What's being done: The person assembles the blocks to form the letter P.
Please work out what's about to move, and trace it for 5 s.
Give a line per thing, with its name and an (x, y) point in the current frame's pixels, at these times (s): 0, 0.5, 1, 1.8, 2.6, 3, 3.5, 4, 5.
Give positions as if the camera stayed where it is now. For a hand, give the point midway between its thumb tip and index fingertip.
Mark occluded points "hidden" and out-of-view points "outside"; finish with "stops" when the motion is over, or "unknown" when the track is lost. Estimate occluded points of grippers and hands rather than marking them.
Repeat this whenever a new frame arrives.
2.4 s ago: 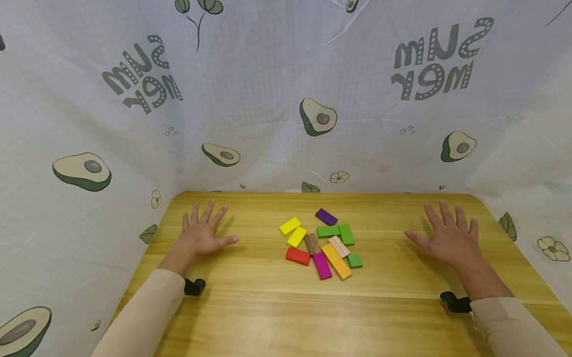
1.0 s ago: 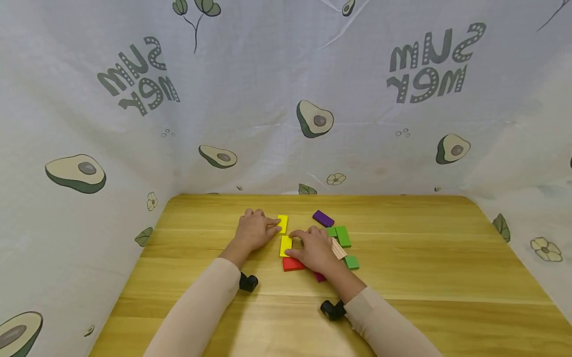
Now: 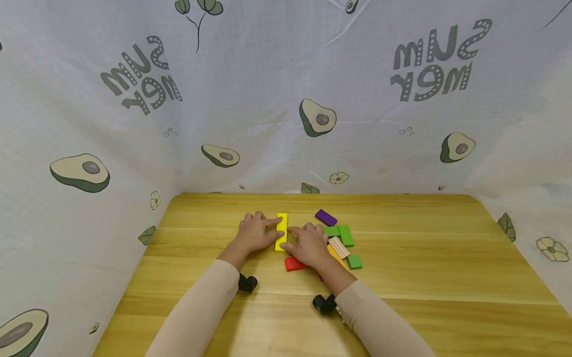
yellow block: (281, 241) (280, 240) (279, 232) stops
long orange block: (338, 259) (338, 259) (335, 262) (302, 259) (279, 253) stops
right hand: (294, 238) (319, 246) (343, 268) (313, 266) (290, 258) (288, 257) (289, 242) stops

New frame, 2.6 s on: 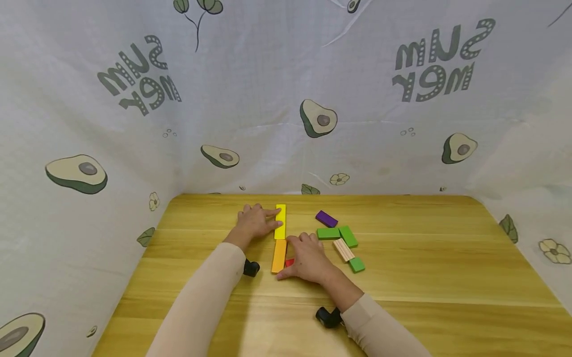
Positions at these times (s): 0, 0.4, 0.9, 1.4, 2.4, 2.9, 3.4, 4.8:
red block: (290, 263) (290, 263) (290, 263) (290, 263) (290, 263) (294, 267) (291, 289) (275, 282)
right hand: (291, 260) (288, 259) (289, 243) (291, 244) (290, 246) (304, 266) (299, 289) (282, 286)

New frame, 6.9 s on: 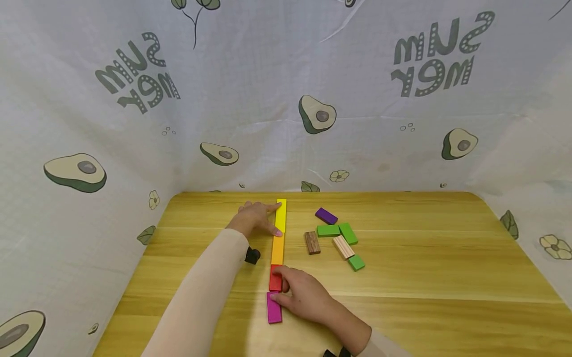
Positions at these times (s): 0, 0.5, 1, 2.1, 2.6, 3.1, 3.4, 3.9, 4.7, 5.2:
dark brown wooden block: (312, 242) (312, 242) (312, 242) (312, 242) (311, 241) (303, 207) (300, 200) (295, 197) stops
right hand: (281, 288) (281, 285) (280, 282) (293, 267) (322, 251) (318, 213) (318, 201) (312, 196) (316, 197) (342, 221)

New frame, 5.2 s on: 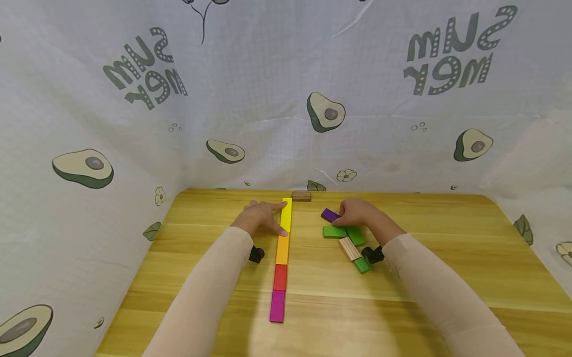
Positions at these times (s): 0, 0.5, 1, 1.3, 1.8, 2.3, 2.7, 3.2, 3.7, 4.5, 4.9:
dark purple block: (332, 216) (324, 195) stops
green rectangular block: (334, 232) (334, 232) (334, 232) (334, 232) (334, 232) (334, 232) (334, 232) (334, 231) (333, 232) (337, 207) (335, 208)
right hand: (349, 221) (340, 196) (336, 194) (336, 195) (336, 196) (338, 195) (337, 196) (340, 229) (342, 234) (347, 208) (346, 207)

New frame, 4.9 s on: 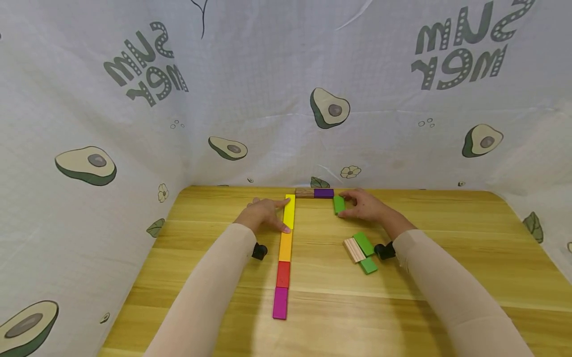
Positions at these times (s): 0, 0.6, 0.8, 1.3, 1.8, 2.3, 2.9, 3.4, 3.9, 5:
green rectangular block: (364, 244) (364, 244) (364, 244) (364, 244) (364, 244) (364, 244) (364, 244) hidden hidden (353, 259)
small green square block: (368, 266) (368, 266) (368, 265) (331, 243) (298, 226) stops
pale striped wooden block: (355, 250) (355, 250) (355, 250) (355, 250) (355, 250) (355, 250) (352, 248) (333, 235) (315, 227) (314, 227)
right hand: (350, 205) (380, 257) (386, 277) (347, 251) (312, 232) (335, 232) (370, 262) (351, 243) (331, 231) (366, 264)

